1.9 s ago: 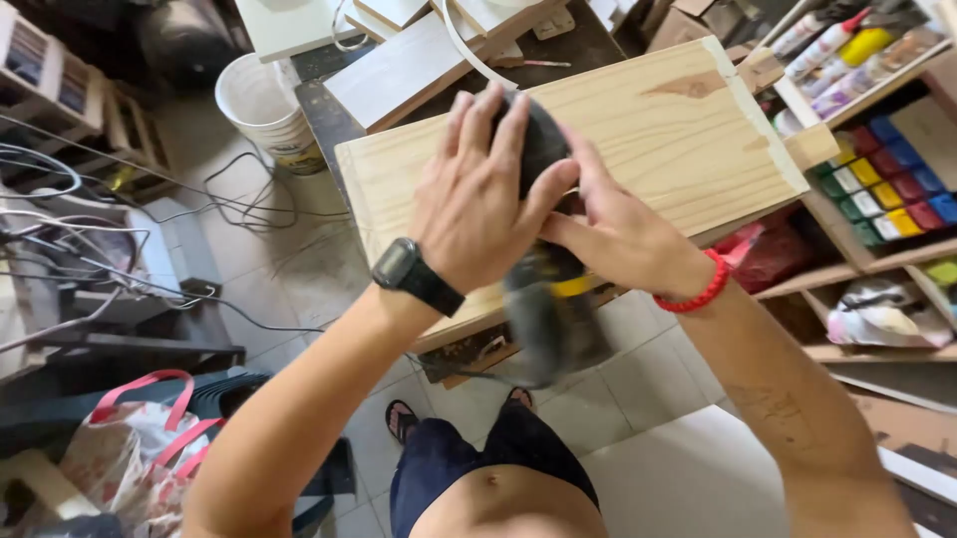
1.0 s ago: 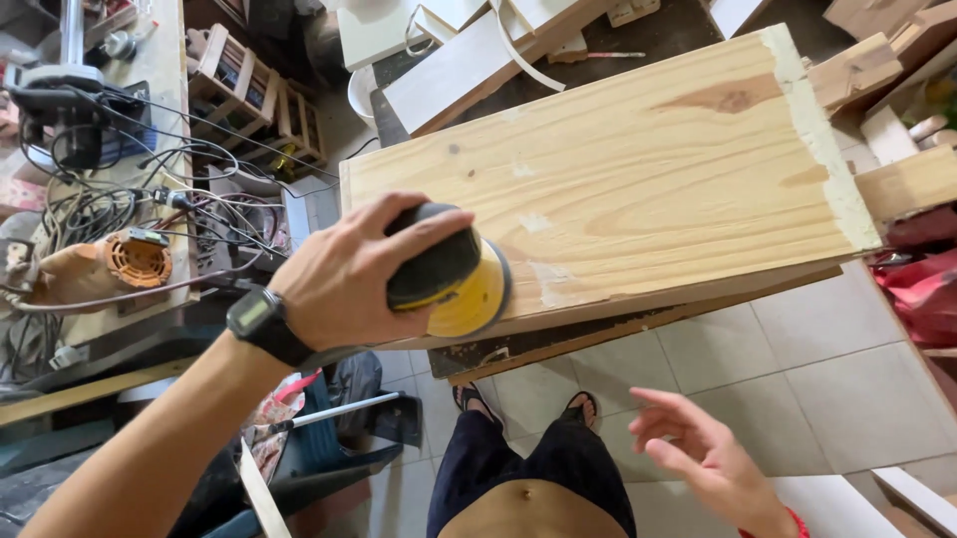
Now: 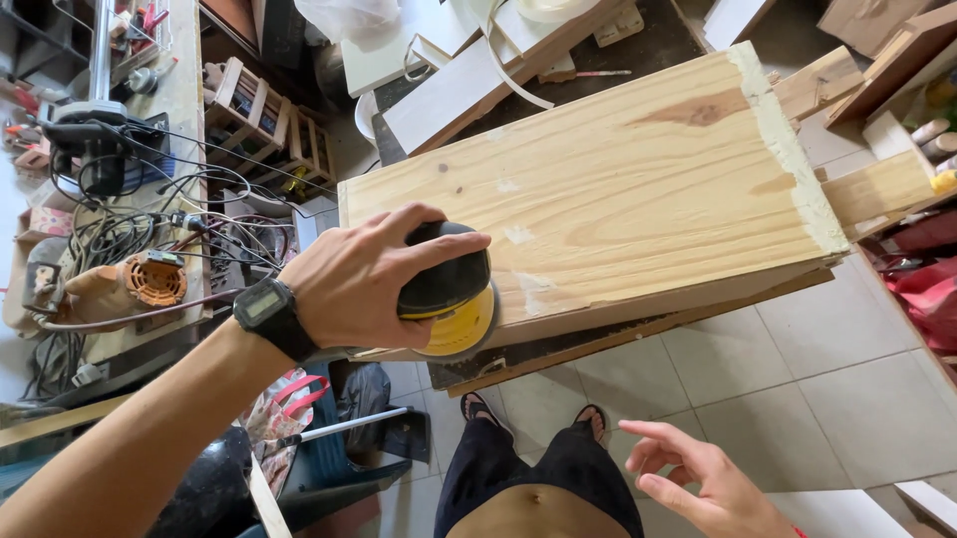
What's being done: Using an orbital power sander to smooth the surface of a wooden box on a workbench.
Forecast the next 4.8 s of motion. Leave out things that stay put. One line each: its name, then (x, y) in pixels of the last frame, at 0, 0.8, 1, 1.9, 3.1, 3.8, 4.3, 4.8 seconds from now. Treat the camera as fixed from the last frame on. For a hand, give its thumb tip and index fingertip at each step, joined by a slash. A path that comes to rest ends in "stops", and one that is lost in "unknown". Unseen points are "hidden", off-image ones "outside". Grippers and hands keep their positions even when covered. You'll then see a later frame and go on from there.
black and yellow orbital sander: (446, 293) (416, 293) (437, 300) (429, 296) (449, 287) (460, 287) (509, 270) (407, 302)
left hand: (442, 330)/(480, 239) (408, 328)/(450, 243) (432, 337)/(474, 252) (417, 312)/(445, 244) (444, 328)/(450, 215) (459, 328)/(463, 216) (507, 315)/(511, 203) (400, 334)/(397, 238)
right hand: (643, 478)/(620, 429) (646, 482)/(621, 436) (637, 480)/(611, 434) (423, 309)/(390, 233) (455, 316)/(448, 210) (466, 319)/(460, 208) (518, 301)/(523, 188) (415, 329)/(399, 223)

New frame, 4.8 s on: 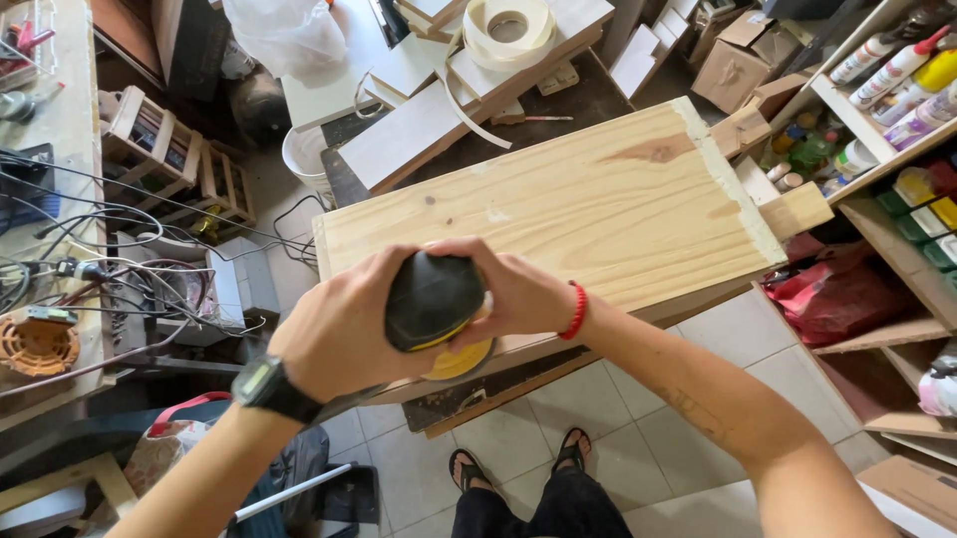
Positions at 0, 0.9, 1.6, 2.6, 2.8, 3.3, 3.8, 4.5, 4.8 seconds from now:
black and yellow orbital sander: (437, 321) (484, 290) (506, 294) (553, 277) (583, 266) (448, 316) (383, 349) (613, 262) (710, 214)
left hand: (432, 355)/(422, 257) (495, 331)/(479, 224) (516, 336)/(506, 231) (559, 317)/(556, 215) (591, 306)/(586, 206) (459, 362)/(447, 263) (370, 386)/(378, 289) (612, 289)/(609, 203) (745, 244)/(730, 149)
right hand: (445, 349)/(424, 241) (487, 320)/(484, 215) (510, 328)/(517, 217) (555, 311)/(570, 198) (582, 301)/(601, 188) (451, 349)/(453, 238) (396, 377)/(386, 276) (615, 291)/(627, 191) (711, 242)/(746, 133)

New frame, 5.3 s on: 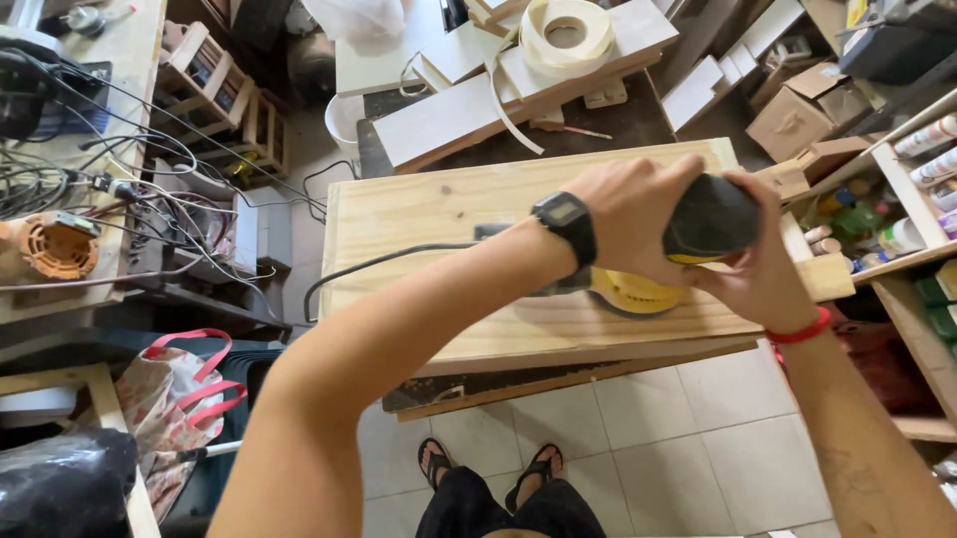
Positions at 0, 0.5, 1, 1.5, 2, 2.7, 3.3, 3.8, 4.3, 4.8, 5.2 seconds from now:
black and yellow orbital sander: (676, 247) (465, 225) (475, 224) (479, 238) (478, 236) (534, 239) (536, 237) (552, 237) (573, 236) (561, 243) (584, 252)
left hand: (707, 294)/(697, 187) (465, 259)/(469, 161) (469, 251)/(480, 164) (473, 268)/(486, 177) (471, 264)/(484, 178) (533, 268)/(548, 177) (537, 268)/(549, 176) (556, 262)/(568, 175) (587, 268)/(592, 176) (558, 271)/(571, 181) (592, 287)/(604, 192)
right hand: (684, 277)/(741, 168) (467, 257)/(490, 144) (478, 257)/(499, 150) (481, 270)/(506, 164) (479, 267)/(506, 162) (534, 267)/(574, 164) (531, 269)/(573, 167) (548, 268)/(590, 165) (570, 263)/(615, 161) (555, 274)/(596, 170) (577, 285)/(622, 178)

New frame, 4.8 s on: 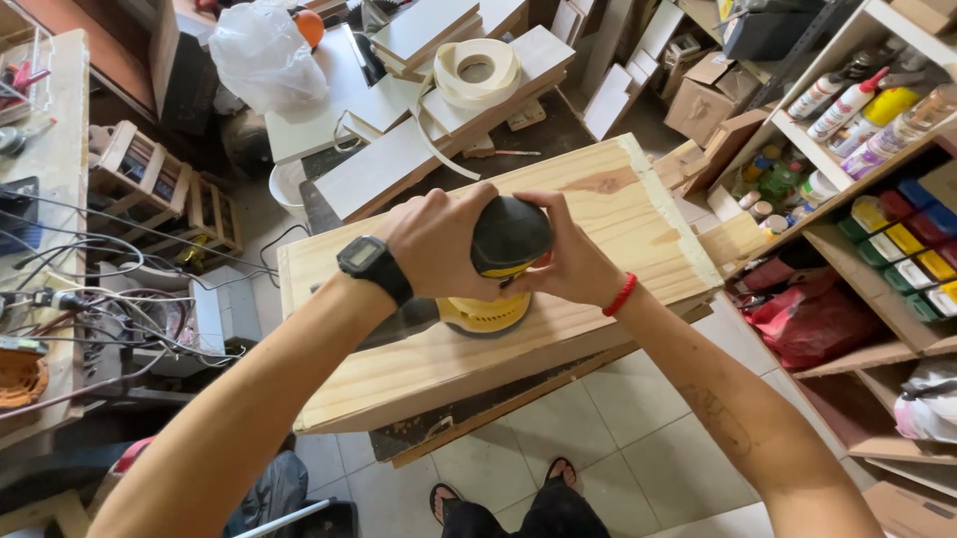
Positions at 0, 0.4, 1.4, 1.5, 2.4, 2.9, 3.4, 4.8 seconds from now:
black and yellow orbital sander: (499, 263) (522, 266) (541, 267) (556, 267) (546, 271) (361, 287) (339, 254) (416, 215)
left hand: (502, 289)/(494, 205) (536, 297)/(527, 208) (552, 299)/(542, 204) (569, 298)/(558, 205) (569, 302)/(541, 213) (361, 321)/(346, 227) (349, 276)/(323, 194) (452, 239)/(401, 145)
right hand: (502, 293)/(515, 190) (524, 298)/(540, 192) (539, 296)/(559, 190) (555, 293)/(577, 187) (559, 295)/(575, 190) (371, 313)/(361, 210) (363, 274)/(339, 191) (435, 232)/(375, 140)

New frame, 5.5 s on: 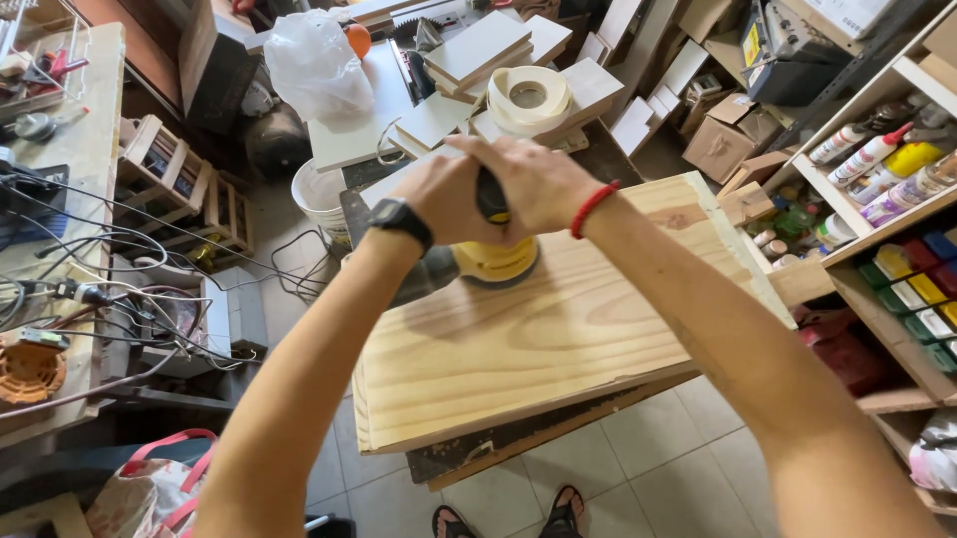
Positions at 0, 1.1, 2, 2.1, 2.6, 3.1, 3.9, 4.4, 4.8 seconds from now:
black and yellow orbital sander: (495, 224) (462, 245) (417, 270) (408, 270) (484, 244) (569, 223) (688, 217) (759, 258) (795, 286)
left hand: (523, 247)/(486, 172) (496, 271)/(456, 197) (445, 296)/(394, 227) (434, 295)/(388, 228) (516, 265)/(475, 199) (597, 242)/(564, 174) (711, 242)/(678, 171) (791, 287)/(758, 212) (822, 309)/(797, 230)
right hand: (507, 245)/(454, 144) (471, 269)/(417, 167) (424, 294)/(361, 193) (416, 291)/(353, 192) (494, 266)/(440, 160) (576, 246)/(533, 140) (691, 240)/(669, 131) (758, 284)/(751, 161) (796, 313)/(799, 187)

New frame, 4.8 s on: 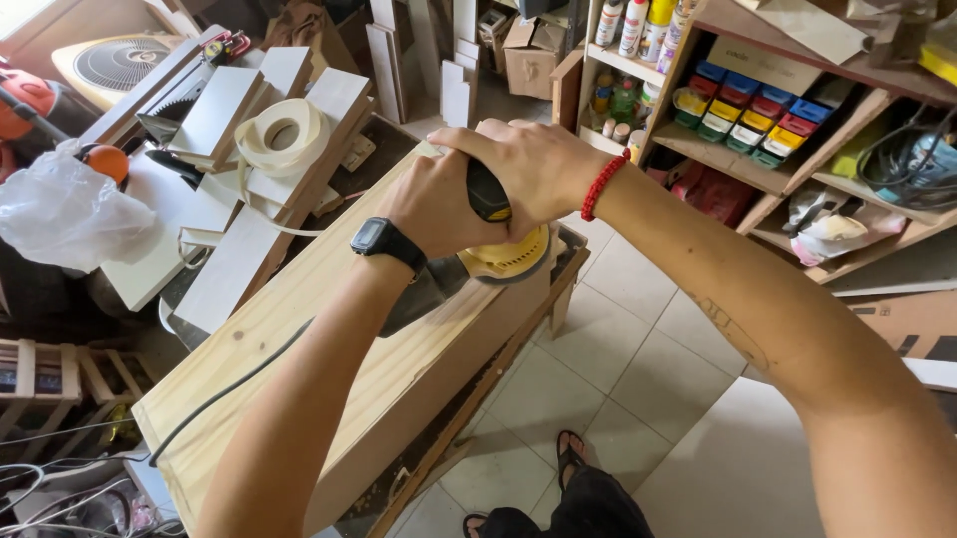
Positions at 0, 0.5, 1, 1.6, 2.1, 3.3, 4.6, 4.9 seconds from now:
black and yellow orbital sander: (495, 220) (512, 219) (468, 188) (404, 144) (409, 150) (478, 232) (481, 245) (500, 237)
left hand: (523, 228)/(478, 168) (538, 238)/(487, 166) (497, 202)/(444, 142) (422, 143)/(372, 100) (433, 144)/(390, 109) (517, 243)/(455, 173) (524, 253)/(464, 189) (540, 245)/(484, 176)
right hand: (509, 242)/(437, 139) (530, 239)/(458, 139) (481, 208)/(406, 114) (405, 163)/(338, 80) (416, 158)/(350, 90) (490, 250)/(428, 161) (493, 264)/(428, 181) (509, 256)/(444, 169)

